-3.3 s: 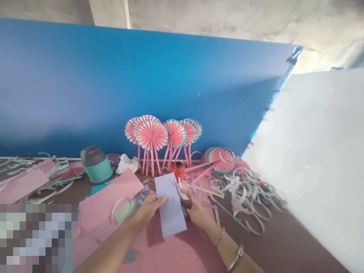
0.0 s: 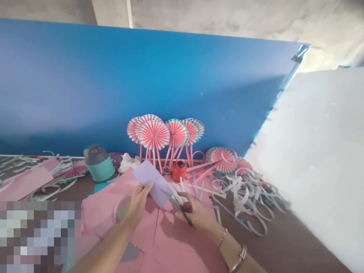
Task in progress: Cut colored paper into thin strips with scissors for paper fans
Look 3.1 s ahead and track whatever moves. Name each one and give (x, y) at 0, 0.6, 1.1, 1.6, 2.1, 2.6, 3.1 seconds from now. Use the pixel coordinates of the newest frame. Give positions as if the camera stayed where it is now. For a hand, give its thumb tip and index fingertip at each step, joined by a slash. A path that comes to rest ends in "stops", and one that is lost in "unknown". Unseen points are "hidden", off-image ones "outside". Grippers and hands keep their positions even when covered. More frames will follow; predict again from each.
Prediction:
lavender paper sheet: (153, 183) (153, 183) (153, 183) (153, 183) (153, 184) (154, 185) (161, 190)
left hand: (154, 182)/(156, 181) (154, 182)/(156, 182) (154, 183)/(156, 182) (154, 182)/(156, 181) (154, 182)/(156, 183) (155, 184)/(157, 184) (162, 188)/(165, 187)

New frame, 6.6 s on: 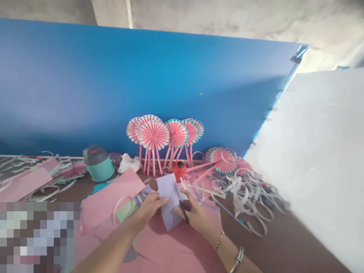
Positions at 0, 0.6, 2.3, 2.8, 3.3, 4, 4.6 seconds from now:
lavender paper sheet: (169, 201) (172, 204) (154, 185) stops
left hand: (171, 198)/(174, 204) (174, 204)/(174, 212) (154, 183)/(154, 189) (155, 184)/(154, 189) (154, 184)/(155, 189) (153, 183)/(154, 190) (159, 187)/(160, 186)
right hand: (174, 210)/(177, 193) (176, 206)/(178, 189) (175, 220)/(174, 200) stops

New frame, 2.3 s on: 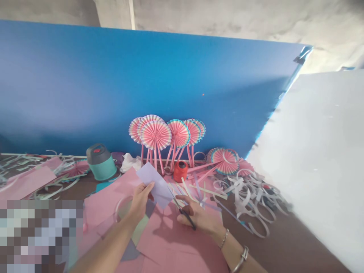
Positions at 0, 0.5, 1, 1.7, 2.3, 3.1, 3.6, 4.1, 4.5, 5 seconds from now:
lavender paper sheet: (155, 185) (156, 186) (156, 186) (155, 185) (157, 186) (160, 189) (164, 192) stops
left hand: (156, 183)/(156, 189) (156, 183)/(156, 189) (156, 183)/(156, 189) (155, 183)/(156, 189) (160, 186)/(162, 185) (164, 188)/(163, 188) (168, 192)/(169, 189) (169, 192)/(169, 189) (169, 192)/(169, 189) (163, 188)/(166, 189)

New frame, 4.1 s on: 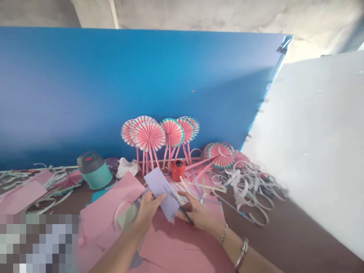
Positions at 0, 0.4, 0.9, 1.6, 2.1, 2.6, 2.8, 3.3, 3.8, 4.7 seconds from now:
lavender paper sheet: (163, 193) (163, 193) (162, 194) (170, 204) (173, 206) (172, 206) (172, 205) (172, 206) (176, 213) (177, 215)
left hand: (168, 193)/(168, 190) (168, 192)/(168, 190) (162, 189)/(165, 190) (170, 193)/(175, 200) (171, 195)/(173, 204) (171, 196)/(173, 203) (171, 195)/(175, 199) (170, 196)/(173, 203) (176, 201)/(181, 210) (177, 202)/(181, 217)
right hand: (174, 214)/(177, 195) (174, 215)/(177, 195) (173, 218)/(176, 197) (177, 211)/(175, 196) (176, 210)/(178, 187) (175, 210)/(178, 189) stops

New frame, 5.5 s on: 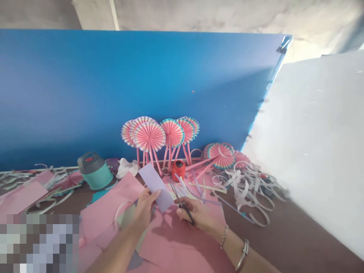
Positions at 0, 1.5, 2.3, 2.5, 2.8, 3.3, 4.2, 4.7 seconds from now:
lavender paper sheet: (156, 187) (154, 186) (155, 186) (155, 186) (153, 185) (153, 185) (157, 188) (165, 193)
black-handled scissors: (181, 204) (179, 211) stops
left hand: (162, 190)/(163, 191) (160, 189)/(160, 183) (161, 190)/(162, 184) (161, 190)/(162, 185) (160, 189)/(160, 183) (160, 189)/(159, 182) (161, 190)/(162, 184) (169, 194)/(169, 190)
right hand: (176, 210)/(175, 204) (172, 222)/(174, 215) (172, 222)/(174, 214) (172, 222)/(174, 214) (173, 222)/(174, 215) (174, 221)/(177, 218) (172, 223)/(175, 217) (172, 220)/(173, 208)

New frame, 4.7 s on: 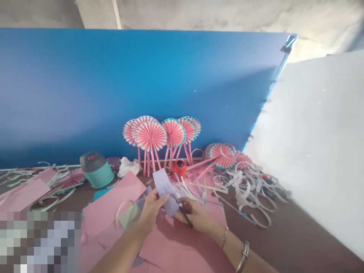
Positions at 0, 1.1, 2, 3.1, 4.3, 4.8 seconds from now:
left hand: (170, 194)/(170, 190) (170, 194)/(171, 188) (169, 192)/(170, 202) (174, 196)/(174, 208) stops
right hand: (173, 219)/(174, 208) (173, 216)/(175, 199) (176, 214)/(174, 199) (175, 213)/(175, 201) (175, 210)/(175, 197) (174, 209)/(175, 195)

